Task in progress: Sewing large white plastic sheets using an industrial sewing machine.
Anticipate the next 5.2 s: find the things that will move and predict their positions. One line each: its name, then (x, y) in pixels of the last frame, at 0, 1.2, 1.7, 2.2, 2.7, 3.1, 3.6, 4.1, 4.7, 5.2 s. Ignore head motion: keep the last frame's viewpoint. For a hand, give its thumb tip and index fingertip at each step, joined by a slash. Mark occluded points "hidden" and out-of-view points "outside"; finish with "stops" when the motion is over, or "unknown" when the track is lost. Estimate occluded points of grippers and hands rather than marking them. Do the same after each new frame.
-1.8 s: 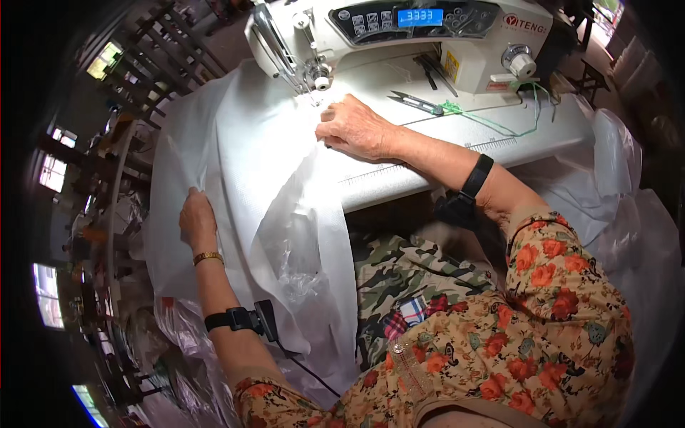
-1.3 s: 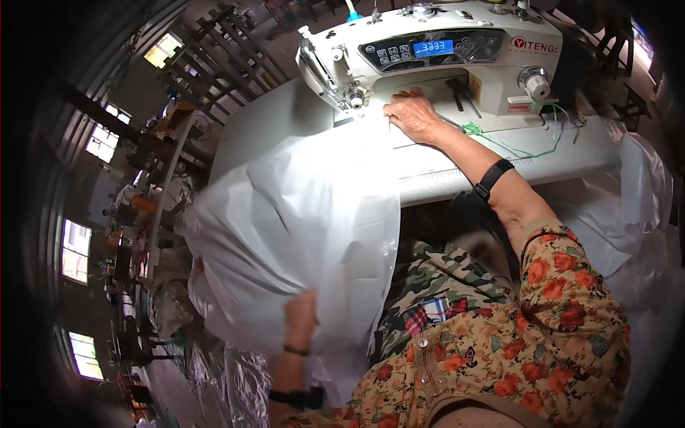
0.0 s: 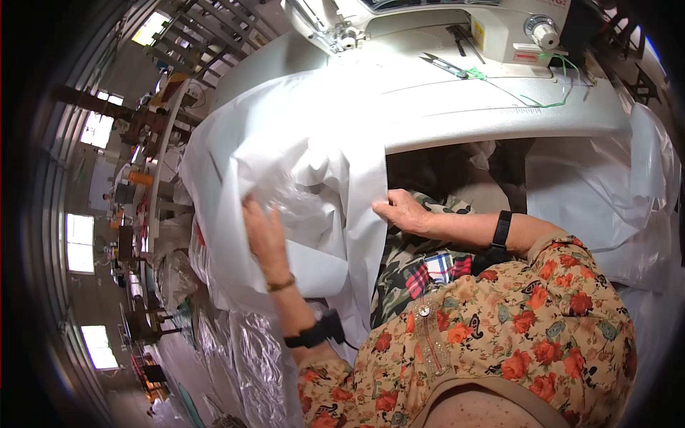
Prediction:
large white plastic sheet with clear liner: (294, 198) (263, 185) (280, 209) (279, 187) (277, 202) (302, 212) (301, 223) (293, 209) (280, 192) (290, 199)
left hand: (276, 205)/(249, 192) (323, 184)/(331, 177) (252, 223)/(269, 206) (191, 173)/(207, 143) (282, 162)/(297, 163) (344, 271)/(341, 256) (361, 260)/(365, 240) (352, 165)/(375, 148) (252, 76)/(252, 77) (309, 166)/(316, 173)
right hand: (372, 206)/(381, 214) (399, 238)/(401, 247) (416, 234)/(417, 240) (344, 104)/(346, 107) (349, 224)/(340, 239) (392, 267)/(394, 283) (391, 226)/(390, 231) (382, 184)/(375, 192) (366, 186)/(365, 197) (362, 193)/(358, 198)

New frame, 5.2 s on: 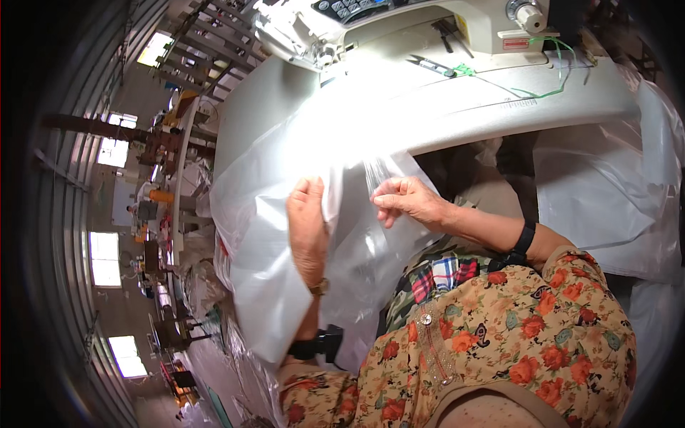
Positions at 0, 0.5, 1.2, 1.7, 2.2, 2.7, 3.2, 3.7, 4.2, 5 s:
large white plastic sheet with clear liner: (305, 209) (307, 217) (311, 220) (316, 213) (316, 193) (315, 187) (313, 183) (301, 191) (298, 196) (283, 184)
left hand: (320, 176)/(328, 182) (366, 201)/(357, 182) (377, 202)/(372, 180) (378, 197)/(367, 184) (339, 198)/(362, 202) (346, 193)/(352, 196) (337, 187)/(338, 192) (356, 178)/(359, 182) (364, 190)/(367, 195) (297, 178)/(292, 182)
right hand: (376, 198)/(373, 202) (388, 209)/(389, 213) (385, 216)/(394, 222) (381, 226)/(387, 217) (367, 235)/(369, 225) (363, 234)/(356, 225) (382, 211)/(380, 200) (412, 196)/(419, 204) (375, 234)/(395, 227) (301, 250)/(296, 253)

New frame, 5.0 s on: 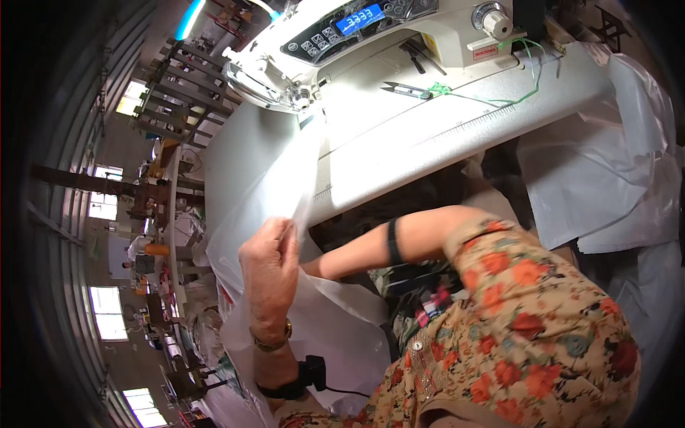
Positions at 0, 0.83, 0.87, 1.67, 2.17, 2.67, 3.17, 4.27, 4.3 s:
large white plastic sheet with clear liner: (278, 230) (282, 267) (282, 268) (293, 275) (294, 277) (295, 275) (293, 273) (298, 262) (298, 261)
left hand: (291, 228)/(287, 232) (337, 257)/(337, 261) (338, 257)/(337, 261) (342, 255)/(339, 259) (349, 265)/(337, 240) (362, 263)/(344, 239) (357, 246)/(351, 241) (378, 240)/(377, 225) (380, 238)/(381, 224)
right hand: (305, 289)/(301, 292) (334, 145)/(334, 139) (335, 142)/(334, 136) (341, 141)/(338, 137) (338, 136)/(333, 133) (335, 136)/(332, 133) (342, 137)/(337, 137) (340, 135)/(336, 122) (341, 135)/(338, 120)

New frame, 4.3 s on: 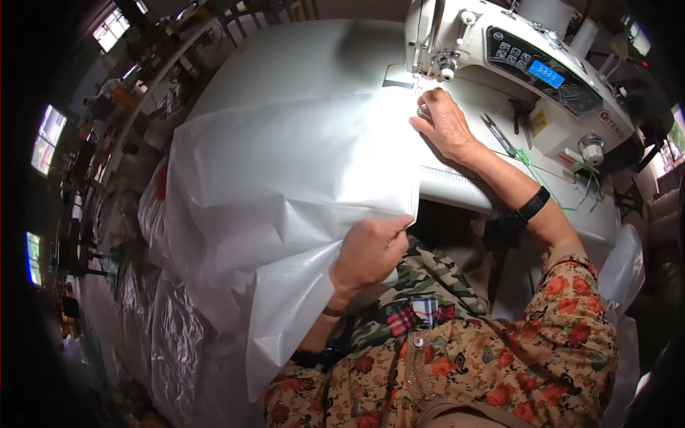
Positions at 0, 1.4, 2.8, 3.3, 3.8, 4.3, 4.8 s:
large white plastic sheet with clear liner: (289, 203) (304, 181) (306, 140) (302, 171) (300, 175) (334, 199) (338, 198)
left hand: (402, 235)/(409, 222) (406, 208)/(406, 196) (394, 123)/(391, 123) (330, 145)/(306, 114) (328, 144)/(303, 122) (327, 142)/(304, 117) (331, 168)/(317, 126)
right hand: (415, 119)/(423, 104) (385, 188)/(387, 170) (406, 131)/(401, 117) (408, 128)/(405, 118) (352, 233)/(360, 243) (458, 245)/(465, 256) (394, 200)/(384, 197)

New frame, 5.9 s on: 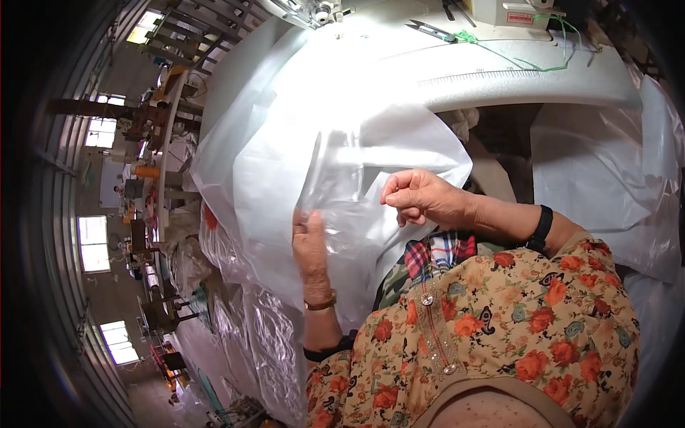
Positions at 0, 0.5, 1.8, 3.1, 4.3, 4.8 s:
large white plastic sheet with clear liner: (316, 171) (319, 174) (322, 163) (319, 172) (296, 136) (285, 162)
left hand: (313, 211)/(312, 209) (313, 219)/(313, 229) (306, 193)/(307, 197) (355, 202)/(356, 201) (278, 175)/(277, 179) (341, 224)/(343, 221)
right hand: (387, 196)/(385, 203) (358, 216)/(354, 222) (363, 203)/(372, 219) (439, 171)/(449, 172) (309, 198)/(319, 195) (360, 220)/(361, 212)

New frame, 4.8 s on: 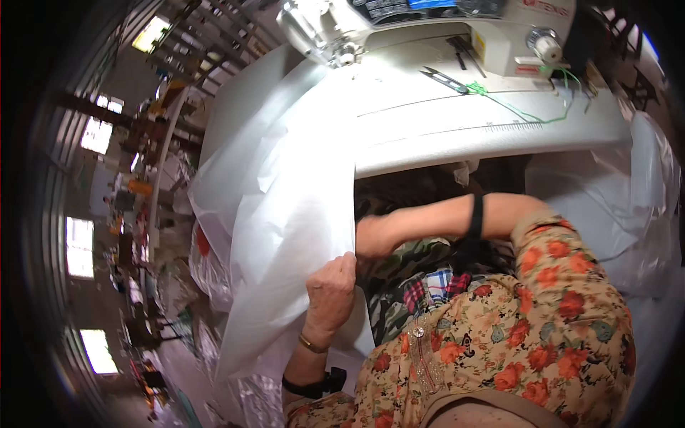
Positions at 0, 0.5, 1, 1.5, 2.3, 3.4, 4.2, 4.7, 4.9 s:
large white plastic sheet with clear liner: (289, 203) (281, 217) (284, 228) (283, 229) (302, 198) (273, 176) (283, 199) (325, 202) (327, 205)
left hand: (347, 271)/(349, 269) (349, 266)/(345, 249) (356, 257)/(339, 243) (336, 259)/(333, 253) (398, 242)/(402, 234) (355, 105)/(355, 111) (293, 143)/(305, 142) (300, 139)/(306, 138) (318, 150)/(309, 138)
right hand: (362, 265)/(362, 256) (358, 154)/(357, 148) (361, 145)/(356, 138) (354, 129)/(360, 115) (371, 115)/(380, 100) (367, 101)/(369, 92) (388, 234)/(386, 228) (482, 207)/(483, 202) (474, 232)/(482, 225)

